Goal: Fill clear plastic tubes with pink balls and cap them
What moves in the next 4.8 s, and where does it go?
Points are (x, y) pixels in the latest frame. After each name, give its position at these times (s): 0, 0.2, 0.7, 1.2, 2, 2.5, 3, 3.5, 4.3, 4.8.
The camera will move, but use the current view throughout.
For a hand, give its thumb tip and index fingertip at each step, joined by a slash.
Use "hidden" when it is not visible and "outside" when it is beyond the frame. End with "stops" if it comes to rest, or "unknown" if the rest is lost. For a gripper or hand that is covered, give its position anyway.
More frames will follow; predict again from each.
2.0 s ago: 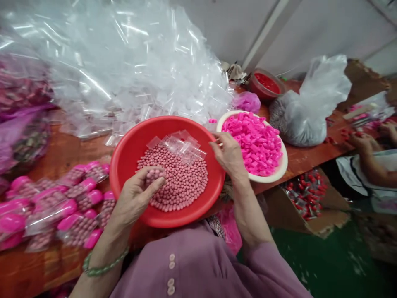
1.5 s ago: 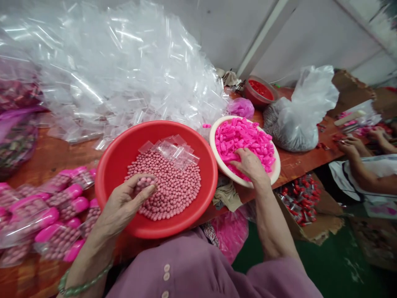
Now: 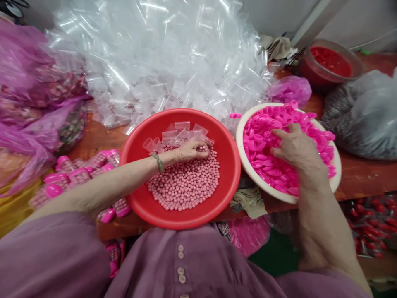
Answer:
clear tube of pink balls: (202, 149) (209, 159) (195, 189) (182, 184) (149, 167) (148, 173) (147, 174) (156, 180) (156, 178) (158, 176)
handful of pink caps: (287, 139) (289, 136) (280, 131) (205, 166) (182, 182) stops
pink cap: hidden hidden hidden hidden (171, 180) (165, 174) (173, 152) (162, 159) (164, 160) (167, 154)
left hand: (212, 157)/(212, 153) (216, 169)/(215, 168) (197, 206)/(197, 204) (185, 196)/(189, 196) (165, 174)/(164, 164) (164, 179)/(164, 173) (151, 188)/(160, 169) (159, 189)/(170, 181) (164, 183)/(171, 174) (164, 180)/(170, 170)
right hand: (270, 147)/(272, 130) (273, 144)/(276, 127) (256, 147)/(257, 125) (198, 173)/(199, 150) (175, 180)/(175, 178) (162, 184)/(171, 173) (172, 152)/(170, 145) (163, 159)/(158, 147) (164, 161)/(161, 150) (167, 156)/(165, 145)

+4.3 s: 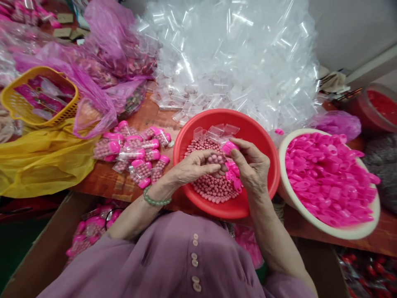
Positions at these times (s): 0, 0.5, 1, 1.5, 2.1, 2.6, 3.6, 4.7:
clear tube of pink balls: (216, 161) (217, 161) (216, 159) (213, 156) (212, 159) (211, 156) stops
pink cap: (229, 148) (233, 144) (231, 145) (229, 146) (220, 149) (227, 150) (235, 146) (218, 146)
left hand: (228, 168)/(229, 163) (226, 165)/(228, 159) (226, 165)/(225, 160) (226, 163)/(223, 161) (225, 165)/(221, 164) (221, 169)/(223, 159) (222, 164)/(220, 160) (222, 161)/(222, 160)
right hand: (230, 149)/(228, 139) (233, 146)/(232, 136) (233, 146)/(232, 137) (230, 148)/(231, 137) (224, 151)/(222, 142) (231, 151)/(228, 143) (236, 147)/(234, 140) (220, 146)/(220, 140)

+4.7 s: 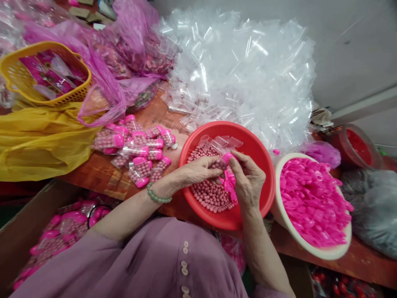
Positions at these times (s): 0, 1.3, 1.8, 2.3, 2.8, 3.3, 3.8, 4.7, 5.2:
clear tube of pink balls: (220, 165) (215, 173) (210, 173) (197, 167) (156, 144) hidden hidden hidden hidden
pink cap: (227, 157) (221, 162) (213, 162) (201, 158) (163, 141) hidden hidden hidden hidden
clear tube of pink balls: hidden hidden hidden hidden hidden (222, 148) (209, 165) (208, 164) (206, 168)
left hand: (230, 173)/(228, 171) (219, 150)/(227, 164) (213, 154)/(215, 161) (194, 146)/(204, 151) (168, 143)/(169, 136) (210, 166)/(207, 168) (209, 165)/(208, 167) (210, 164)/(210, 166) (208, 162)/(212, 157)
right hand: (230, 158)/(230, 152) (207, 173)/(220, 154) (203, 176)/(212, 154) (212, 175)/(218, 151) (234, 162)/(231, 159) (224, 154)/(220, 146) (209, 170)/(208, 174) (209, 166)/(207, 170) (202, 183)/(198, 178)

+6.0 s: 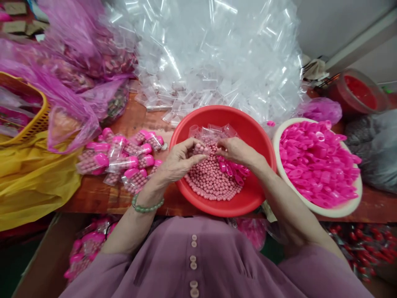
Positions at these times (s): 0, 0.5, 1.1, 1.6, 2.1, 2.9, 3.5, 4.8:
clear tube of pink balls: (200, 149) (204, 154) (204, 150) (204, 147) (208, 155) (203, 155) stops
pink cap: (221, 156) (221, 147) (217, 145) (229, 141) (223, 143) (209, 143) (206, 145) (206, 146)
left hand: (211, 156)/(206, 151) (217, 159)/(211, 158) (217, 155)/(213, 152) (214, 153)/(213, 148) (220, 160)/(216, 154) (214, 162)/(218, 155) (200, 131)/(219, 141) (198, 130)/(217, 143)
right hand: (216, 152)/(218, 151) (224, 134)/(221, 130) (220, 145)/(211, 129) (224, 142)/(218, 132) (220, 145)/(219, 133) (210, 146)/(203, 133) (197, 173)/(197, 135) (201, 163)/(204, 133)

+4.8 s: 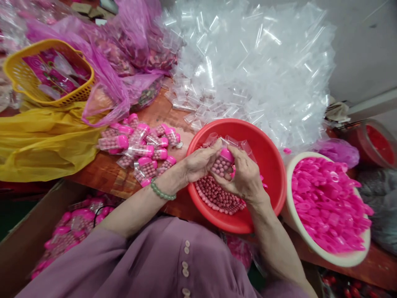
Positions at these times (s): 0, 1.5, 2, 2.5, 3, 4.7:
clear tube of pink balls: (221, 166) (204, 160) (137, 142) hidden hidden hidden
pink cap: (227, 155) (207, 151) (143, 143) hidden hidden hidden
clear tube of pink balls: hidden hidden (227, 147) (218, 150) (215, 155) (223, 181)
left hand: (223, 138)/(237, 155) (205, 137)/(216, 148) (154, 147)/(148, 135) (211, 156)/(218, 149) (213, 157)/(217, 151) (219, 184)/(219, 183)
right hand: (216, 170)/(230, 143) (215, 172)/(219, 146) (227, 154)/(226, 145) (217, 156)/(215, 144) (213, 158)/(211, 155) unknown

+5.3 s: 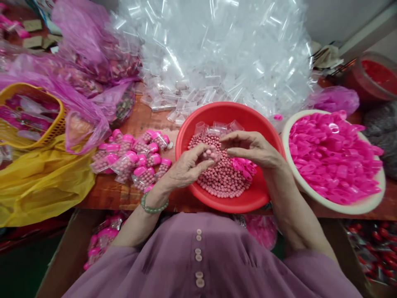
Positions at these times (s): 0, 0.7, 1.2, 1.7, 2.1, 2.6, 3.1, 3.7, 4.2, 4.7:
pink cap: hidden hidden hidden hidden hidden (234, 161) (236, 162) (224, 156) (223, 152) (238, 144)
left hand: (214, 162)/(216, 159) (219, 163)/(216, 163) (221, 165)/(216, 164) (221, 167)/(220, 162) (218, 167)/(216, 150) (222, 167)/(224, 145) (221, 153)/(218, 146) (226, 155)/(221, 150) (226, 154)/(221, 151) (229, 162)/(226, 158)
right hand: (223, 152)/(217, 143) (216, 164)/(217, 157) (214, 167)/(217, 157) (213, 170)/(224, 158) (228, 165)/(228, 155) (236, 172)/(235, 174) (236, 166)/(234, 158) (225, 161)/(223, 151) (220, 159)/(224, 151) (238, 149)/(239, 134)

